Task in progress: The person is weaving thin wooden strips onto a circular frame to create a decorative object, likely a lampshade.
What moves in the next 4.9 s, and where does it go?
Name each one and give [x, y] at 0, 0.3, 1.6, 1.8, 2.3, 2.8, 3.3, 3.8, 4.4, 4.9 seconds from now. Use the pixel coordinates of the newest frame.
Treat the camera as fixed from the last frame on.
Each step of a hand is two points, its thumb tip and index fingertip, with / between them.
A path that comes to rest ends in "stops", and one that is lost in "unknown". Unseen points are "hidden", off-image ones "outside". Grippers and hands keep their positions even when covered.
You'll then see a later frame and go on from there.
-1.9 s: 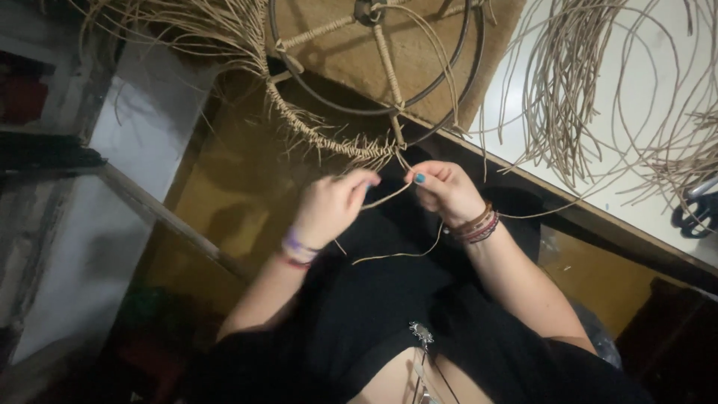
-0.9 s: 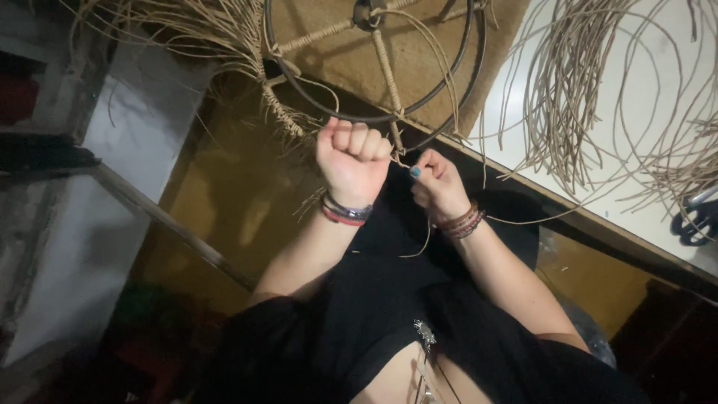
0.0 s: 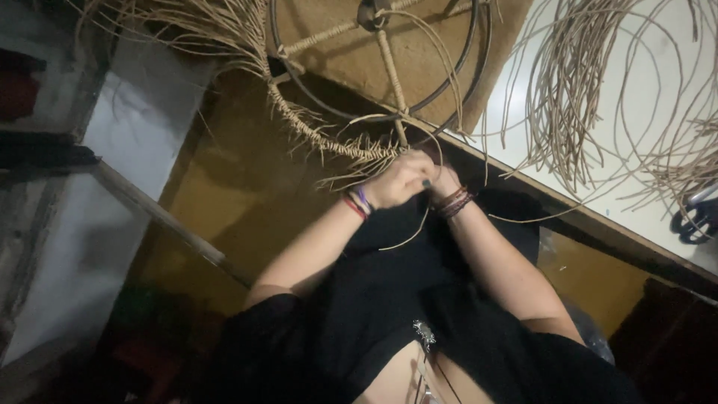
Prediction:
circular wire lampshade frame with fringe: [372, 43] [372, 43] [382, 28] [386, 30] stops
thin tan weaving strip: [431, 180] [401, 157] hidden hidden hidden hidden hidden hidden hidden hidden
left hand: [431, 179]/[432, 186] [399, 163]/[408, 155] [256, 82]/[253, 79] [258, 81]/[254, 78] [262, 90]/[257, 88] [267, 98]/[260, 98] [268, 101]/[262, 101] [270, 102]/[262, 103] [276, 111]/[269, 112] [283, 117]/[278, 118]
right hand: [414, 171]/[413, 154] [419, 161]/[413, 149] [418, 138]/[409, 136] [420, 141]/[415, 140] [419, 144]/[408, 140] [416, 142]/[405, 138] stops

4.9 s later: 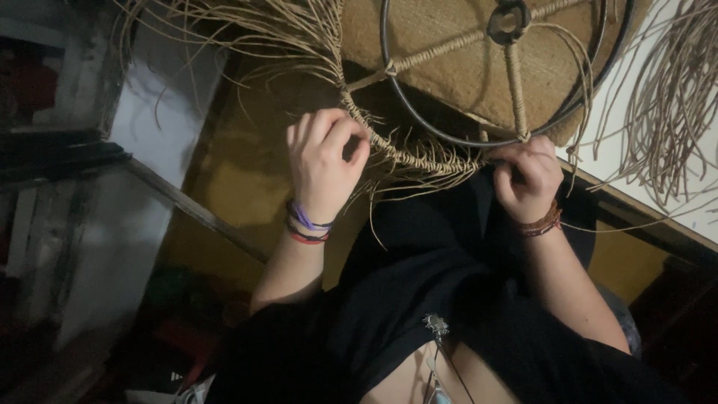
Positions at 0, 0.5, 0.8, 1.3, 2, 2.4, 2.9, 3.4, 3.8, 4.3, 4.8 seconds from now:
circular wire lampshade frame with fringe: [496, 47] [494, 48] [494, 49] [492, 50] [491, 51] [489, 51] [484, 52] [482, 53] stops
left hand: [363, 137]/[361, 141] [371, 144]/[367, 137] [371, 146]/[365, 132] [377, 151]/[372, 138] [388, 158]/[382, 147] [397, 163]/[390, 149] [397, 164]/[389, 146] [399, 162]/[386, 146] [399, 163]/[386, 147] [399, 163]/[385, 149] [426, 170]/[433, 168]
right hand: [503, 159]/[491, 155] [501, 161]/[490, 156] [503, 159]/[491, 156] [504, 160]/[491, 157] [505, 160]/[490, 158] [505, 160]/[491, 157] [430, 222]/[427, 183] [408, 232]/[416, 176] [413, 234]/[423, 177] [414, 234]/[430, 175] [417, 234]/[435, 175]

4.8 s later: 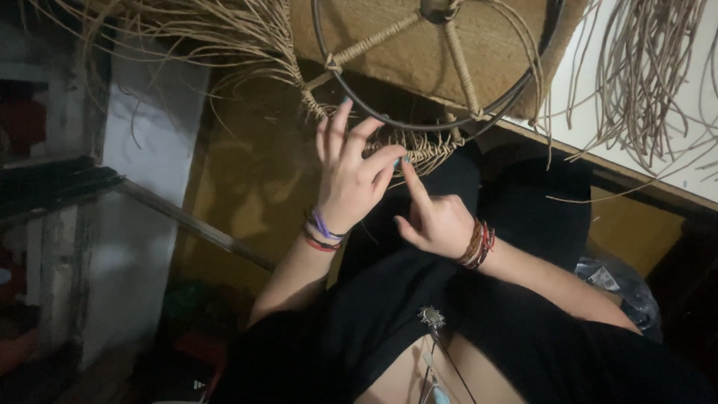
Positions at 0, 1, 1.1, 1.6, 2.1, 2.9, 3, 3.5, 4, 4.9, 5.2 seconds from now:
circular wire lampshade frame with fringe: [429, 34] [425, 36] [425, 36] [423, 36] [423, 37] [425, 34] [428, 35] [437, 22] [439, 21] [431, 25] [429, 27]
left hand: [395, 158]/[400, 154] [396, 157]/[402, 157] [395, 158]/[401, 158] [396, 157]/[402, 159] [398, 158]/[403, 159] [421, 156]/[421, 143] [415, 153]/[412, 132] [407, 191]/[384, 135] [414, 158]/[407, 147] [433, 156]/[426, 134] [465, 144]/[454, 134]
right hand: [398, 222]/[408, 161] [408, 223]/[425, 161] [409, 224]/[427, 162] [416, 219]/[441, 158] [418, 218]/[442, 155] [471, 137]/[473, 131] stops

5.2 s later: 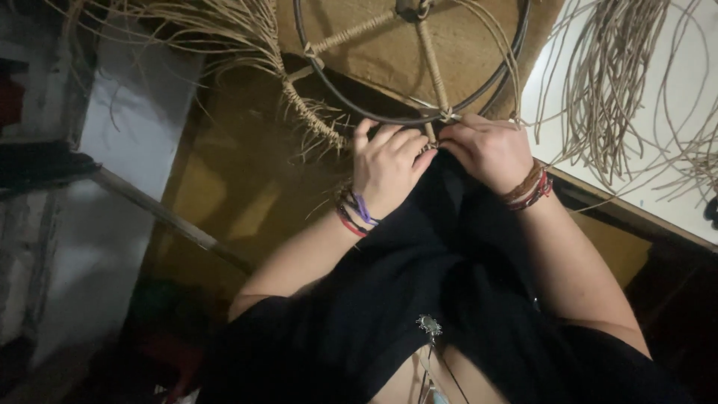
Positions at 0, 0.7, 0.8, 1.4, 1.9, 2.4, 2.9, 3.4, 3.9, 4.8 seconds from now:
left hand: [437, 150]/[427, 139] [435, 148]/[427, 143] [433, 149]/[426, 145] [412, 166]/[417, 147] [418, 155]/[416, 149] [427, 161]/[431, 147] [418, 158]/[413, 149] [413, 159]/[408, 150] [416, 146]/[398, 150] [384, 174]/[378, 171]

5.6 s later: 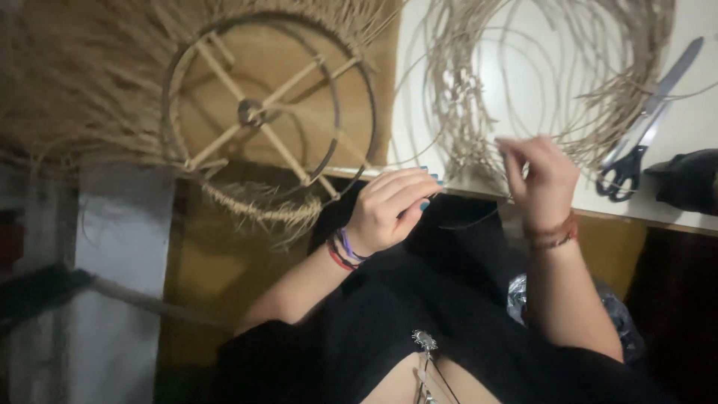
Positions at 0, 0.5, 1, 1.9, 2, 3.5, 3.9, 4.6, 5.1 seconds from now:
thin tan weaving strip: hidden [557, 48] [532, 187] [408, 245] [416, 245] [388, 238] [375, 221] [381, 247] [336, 215]
left hand: [429, 201]/[442, 186] [489, 170]/[515, 162] [502, 247]/[519, 252] [403, 251]/[415, 240] [419, 260]/[428, 255] [348, 213]/[357, 218] [359, 210]/[372, 209] [343, 234]/[328, 201] [354, 206]/[344, 192]
right hand: [504, 147]/[498, 144] [557, 48]/[554, 46] [564, 142]/[555, 140] [433, 279]/[420, 275] [430, 280]/[415, 276] [454, 271]/[445, 270] [433, 261]/[436, 262] [430, 241]/[414, 233] [321, 205]/[313, 201]

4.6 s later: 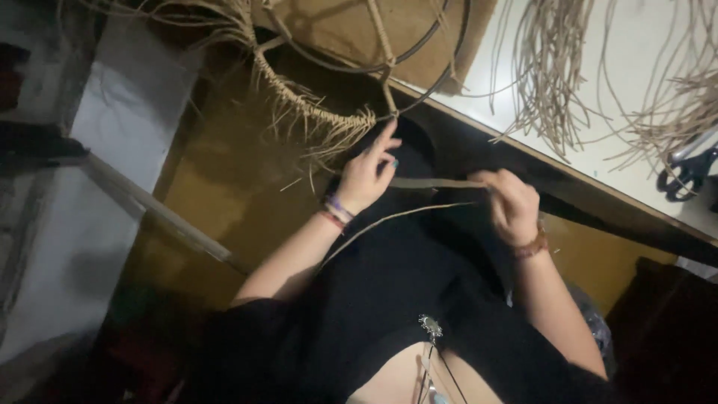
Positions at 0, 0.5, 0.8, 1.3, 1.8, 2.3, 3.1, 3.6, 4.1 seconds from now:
thin tan weaving strip: [432, 183] [382, 148] [391, 141] [392, 134] [385, 156] [390, 143] [388, 145] hidden hidden
left hand: [390, 164]/[392, 118] [393, 153]/[387, 136] [381, 186]/[385, 181] [397, 121]/[394, 128] [350, 168]/[363, 154] [337, 94]/[343, 126] [363, 160]/[367, 182] [349, 181]/[349, 177] [504, 212]/[501, 212]
right hand: [489, 186]/[474, 175] [385, 119]/[379, 111] [402, 165]/[394, 152] [402, 146]/[398, 135] [390, 148]/[386, 154] [395, 145]/[400, 153] [394, 141]/[385, 143] [466, 186]/[452, 174] [609, 100]/[609, 93]

